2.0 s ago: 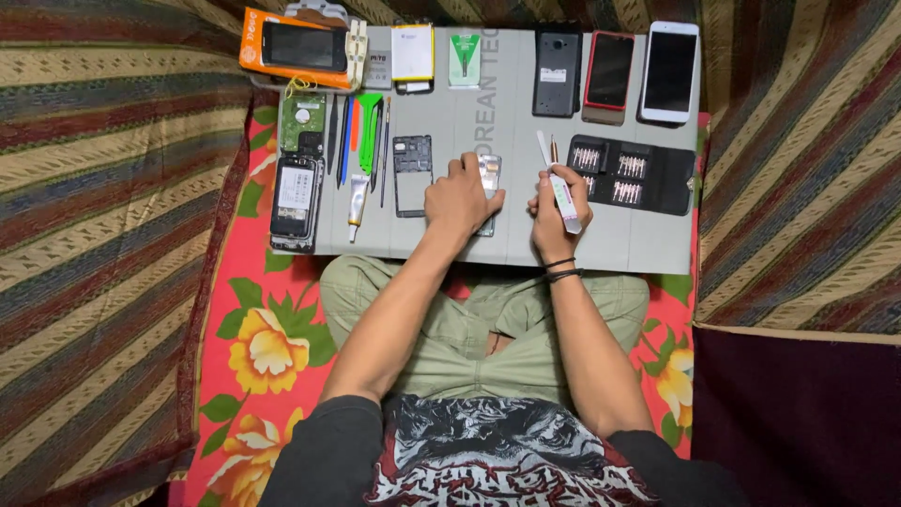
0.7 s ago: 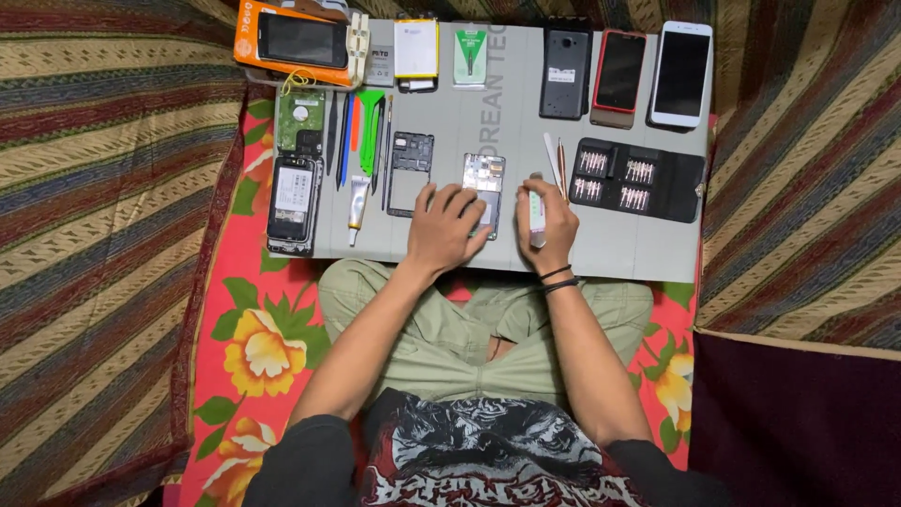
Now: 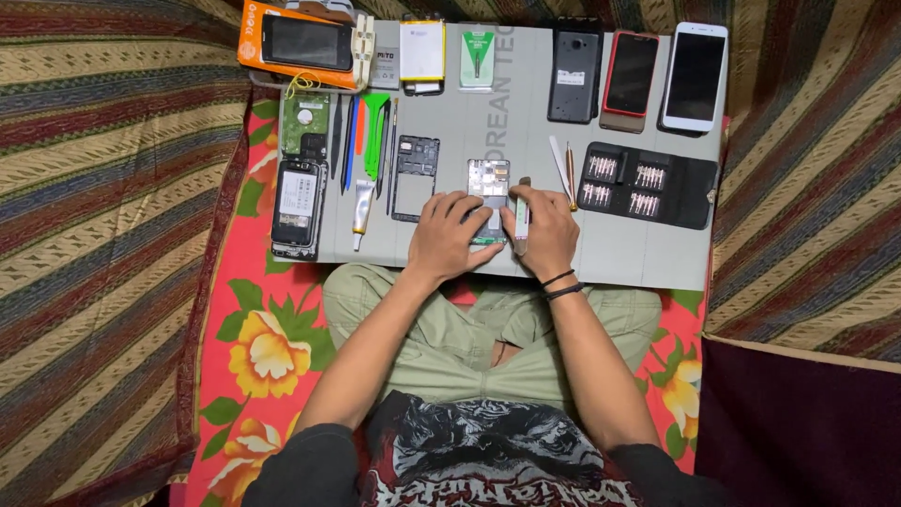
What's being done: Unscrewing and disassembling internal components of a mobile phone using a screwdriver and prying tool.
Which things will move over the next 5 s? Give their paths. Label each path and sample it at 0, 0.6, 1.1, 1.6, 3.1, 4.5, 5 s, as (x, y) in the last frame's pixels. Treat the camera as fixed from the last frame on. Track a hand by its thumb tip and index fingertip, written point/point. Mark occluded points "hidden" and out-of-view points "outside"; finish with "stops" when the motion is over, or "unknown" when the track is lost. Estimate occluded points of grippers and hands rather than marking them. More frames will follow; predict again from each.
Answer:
left hand: (504, 240)/(491, 208) (504, 239)/(490, 207) (505, 240)/(490, 209) (492, 225)/(483, 204) (479, 216)/(478, 206) stops

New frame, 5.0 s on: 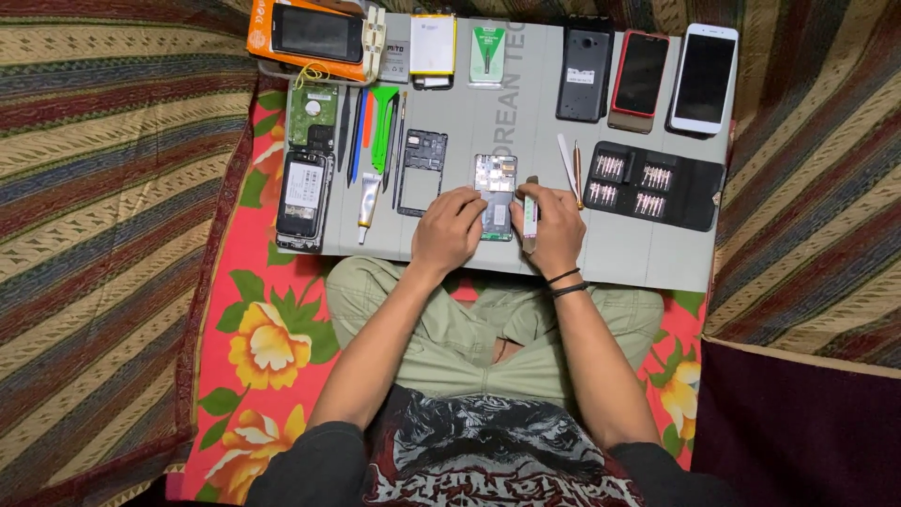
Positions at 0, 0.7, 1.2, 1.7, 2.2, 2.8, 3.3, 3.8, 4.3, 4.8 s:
right hand: (513, 206)/(522, 189) (513, 206)/(522, 189) (513, 206)/(521, 190) (511, 216)/(519, 195) (512, 232)/(518, 202) stops

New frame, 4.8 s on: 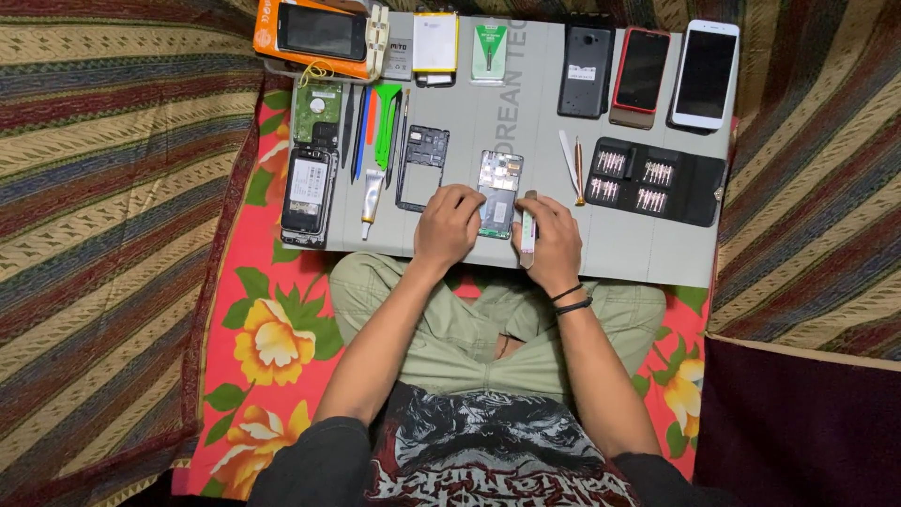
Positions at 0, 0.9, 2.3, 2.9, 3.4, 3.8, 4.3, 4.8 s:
flat metal prying tool with label: (528, 230) (532, 227) (542, 188) (541, 198) stops
gold precision screwdriver: (579, 170) (579, 170) (579, 170) (579, 170) (576, 167) (574, 171) (584, 172) (607, 187)
left hand: (475, 203)/(484, 199) (483, 206)/(484, 200) (502, 220)/(497, 195) stops
right hand: (516, 224)/(520, 202) (524, 220)/(522, 197) (533, 189)/(546, 164) (567, 189)/(575, 172) (576, 191)/(581, 167) (581, 191)/(587, 167) (583, 193)/(586, 162) (617, 201)/(617, 171)

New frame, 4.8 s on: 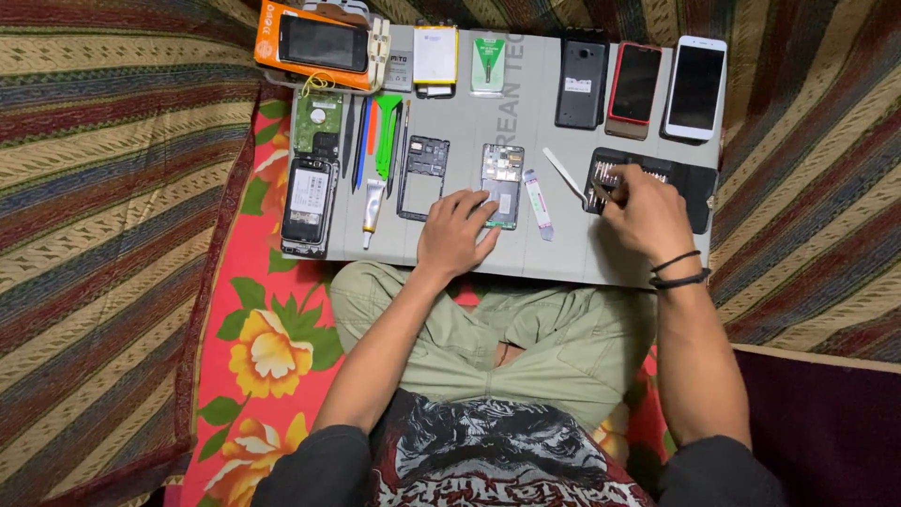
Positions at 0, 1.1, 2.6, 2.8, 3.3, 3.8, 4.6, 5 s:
flat metal prying tool with label: (538, 204) (538, 191) (556, 171) stops
gold precision screwdriver: (605, 194) hidden (571, 207) (573, 208) (564, 208) (558, 208) (559, 209) (561, 215)
right hand: (613, 208)/(613, 177) (543, 210)/(543, 202) (563, 207)/(561, 195) (571, 207)/(561, 200) (562, 202)/(558, 197) (554, 203)/(563, 189) (554, 202)/(557, 194) (556, 203)/(553, 197)

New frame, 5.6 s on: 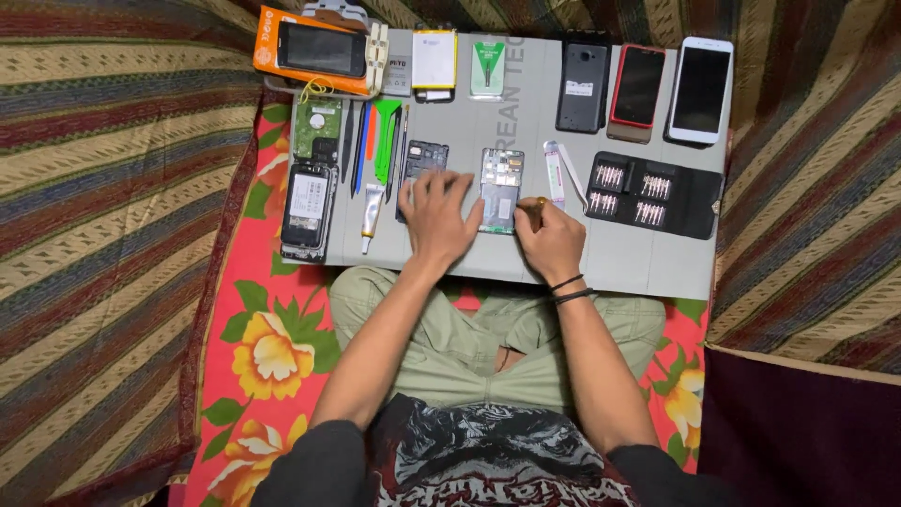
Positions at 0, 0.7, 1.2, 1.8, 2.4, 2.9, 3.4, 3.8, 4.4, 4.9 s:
left hand: (482, 198)/(472, 175) (486, 191)/(480, 150) (487, 183)/(480, 149) (486, 186)/(479, 153) (485, 187)/(479, 156) (485, 188)/(493, 173) (494, 205)/(492, 179) (494, 203)/(493, 179) (484, 215)/(480, 199) (501, 222)/(489, 188)

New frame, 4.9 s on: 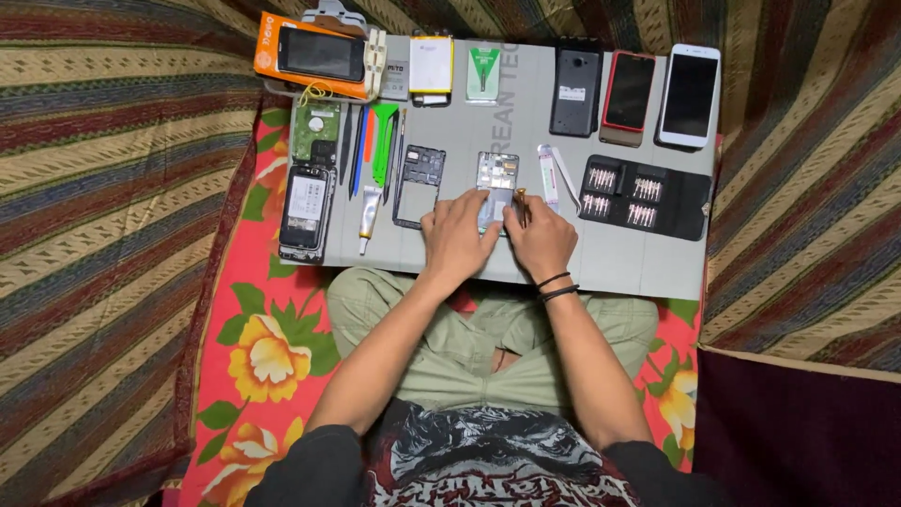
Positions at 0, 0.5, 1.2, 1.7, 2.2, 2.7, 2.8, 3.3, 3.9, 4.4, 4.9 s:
opened phone with exposed circuit board: (496, 193) (495, 195) (502, 180) (499, 172) (500, 172) (501, 172) (501, 172) (502, 172) (500, 173) stops
left hand: (498, 226)/(486, 193) (482, 209)/(471, 190) (487, 192)/(483, 168) (480, 181)/(476, 156) (484, 182)/(478, 154) (486, 184)/(479, 156) (486, 184)/(479, 157) (487, 188)/(479, 156) (480, 182)/(476, 157) stops

